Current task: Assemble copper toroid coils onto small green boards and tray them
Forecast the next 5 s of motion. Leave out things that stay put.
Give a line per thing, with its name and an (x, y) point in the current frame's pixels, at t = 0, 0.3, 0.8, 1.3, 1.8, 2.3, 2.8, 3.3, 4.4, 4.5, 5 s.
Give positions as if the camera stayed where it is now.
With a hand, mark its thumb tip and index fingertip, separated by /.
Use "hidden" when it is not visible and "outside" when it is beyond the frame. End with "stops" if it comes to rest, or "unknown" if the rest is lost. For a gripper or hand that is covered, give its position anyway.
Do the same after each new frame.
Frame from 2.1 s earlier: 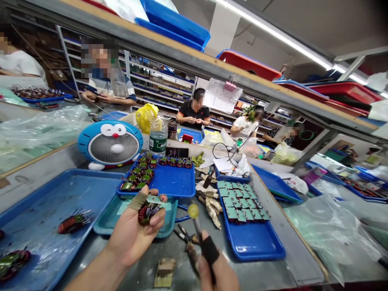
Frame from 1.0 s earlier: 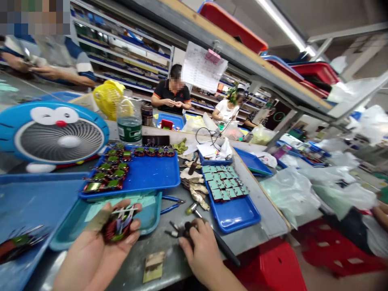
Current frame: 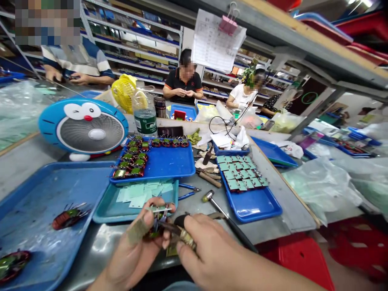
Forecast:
copper toroid coil with green board: (157, 221) (152, 225) (147, 230) (139, 238) (142, 233) (146, 233) (150, 237) (151, 236) (157, 236) (157, 238) (162, 233)
long-nose pliers with taped handles: (181, 234) (182, 239) (179, 246) (174, 250) (171, 250) (174, 246) (177, 250) (179, 250) (182, 249) (183, 250) (190, 247)
left hand: (157, 213)/(162, 203) (171, 239)/(160, 212) (169, 244)/(157, 220) (163, 248)/(151, 226) (156, 250)/(152, 217) (160, 240)/(157, 219) (166, 248)/(161, 226) (168, 248)/(162, 228) (173, 249)/(168, 228) (173, 250)/(168, 229) (181, 241)/(174, 223)
right hand: (183, 245)/(181, 245) (185, 246)/(184, 245) (183, 253)/(177, 249) (177, 259)/(174, 258) (176, 258)/(178, 260) (178, 251)/(178, 254) (183, 255)/(181, 255) (184, 255)/(181, 256) (189, 254)/(187, 256) (191, 256)/(188, 258) (197, 254)/(196, 257)

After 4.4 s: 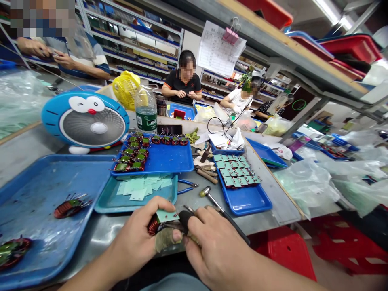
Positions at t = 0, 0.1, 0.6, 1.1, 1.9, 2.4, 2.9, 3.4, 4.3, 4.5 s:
copper toroid coil with green board: (161, 221) (161, 222) (166, 218) (165, 216) (162, 216) (163, 221) (162, 221) (163, 223) (166, 227) (165, 228)
left hand: (176, 232)/(171, 215) (177, 233)/(170, 216) (183, 224)/(177, 210) (182, 223)/(177, 209) (177, 231)/(172, 210) (175, 236)/(173, 215) (178, 235)/(170, 215) (178, 235)/(172, 216) (179, 237)/(178, 222) (178, 237)/(177, 222)
right hand: (190, 237)/(188, 239) (192, 239)/(190, 240) (197, 237)/(196, 239) (196, 233)/(194, 233) (193, 235)/(190, 240) (191, 237)/(191, 244) (195, 239)/(194, 245) (194, 239)/(194, 245) (196, 244)/(192, 246) (194, 245)/(190, 247)

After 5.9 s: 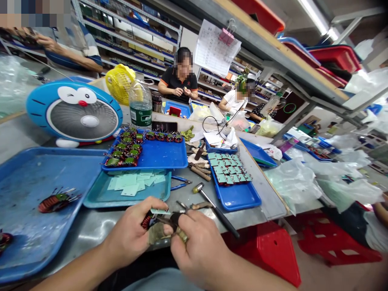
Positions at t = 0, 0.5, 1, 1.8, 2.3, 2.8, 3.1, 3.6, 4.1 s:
copper toroid coil with green board: (153, 217) (153, 218) (151, 219) (151, 225) (150, 220) (149, 208) (151, 205) (151, 208) (152, 208)
long-nose pliers with taped handles: (176, 229) (176, 230) (174, 230) (175, 236) (172, 231) (186, 220) (190, 219) (185, 227) (184, 230)
left hand: (168, 225)/(165, 214) (169, 225)/(164, 211) (168, 226)/(162, 211) (170, 233)/(166, 219) (166, 225)/(161, 210) (164, 217)/(147, 175) (166, 210)/(152, 171) (160, 212)/(154, 178) (160, 210)/(159, 182)
right hand: (178, 235)/(183, 241) (176, 237)/(183, 244) (172, 240)/(180, 247) (175, 243)/(178, 247) (174, 233)/(174, 240) (181, 227)/(176, 220) (185, 227)/(180, 212) (179, 234)/(176, 217) (181, 236)/(180, 212)

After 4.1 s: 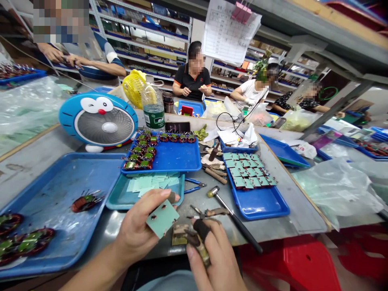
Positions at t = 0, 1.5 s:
copper toroid coil with green board: (162, 220) (151, 200)
small black-handled mallet: (234, 217) (219, 176)
long-nose pliers with taped handles: (197, 243) (208, 175)
left hand: (171, 219)/(167, 193) (147, 186)/(160, 181)
right hand: (194, 248)/(192, 222) (210, 184)/(214, 182)

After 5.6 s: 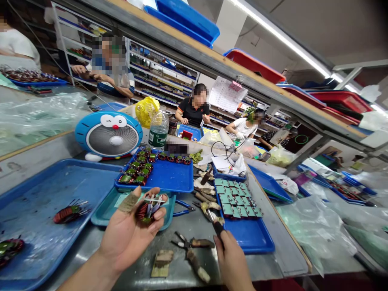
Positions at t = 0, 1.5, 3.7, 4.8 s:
copper toroid coil with green board: (149, 209) (146, 215) (150, 212) (156, 217)
small black-handled mallet: (217, 227) (217, 226) hidden (225, 227)
left hand: (150, 192)/(158, 191) (149, 197)/(160, 193) (153, 192)/(163, 189) (163, 224)/(162, 204)

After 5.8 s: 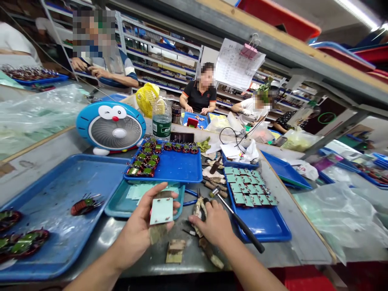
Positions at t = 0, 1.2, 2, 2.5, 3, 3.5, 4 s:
copper toroid coil with green board: (161, 211) (166, 218) (169, 227) (168, 232) (166, 226) (166, 227) (170, 249)
long-nose pliers with taped handles: (199, 210) (204, 236) (194, 239) (195, 251) (191, 248) (207, 246) (205, 265)
left hand: (172, 221)/(164, 186) (183, 227)/(177, 209) (181, 229)/(180, 220) (184, 243)/(181, 229) (181, 239)/(178, 221) (182, 248)/(172, 223) outside/(181, 244)
right hand: (192, 215)/(204, 208) (202, 250)/(203, 248) (192, 249)/(197, 253) (195, 259)/(194, 261) (190, 263)/(194, 259) (206, 253)/(208, 257) (206, 276)/(210, 279)

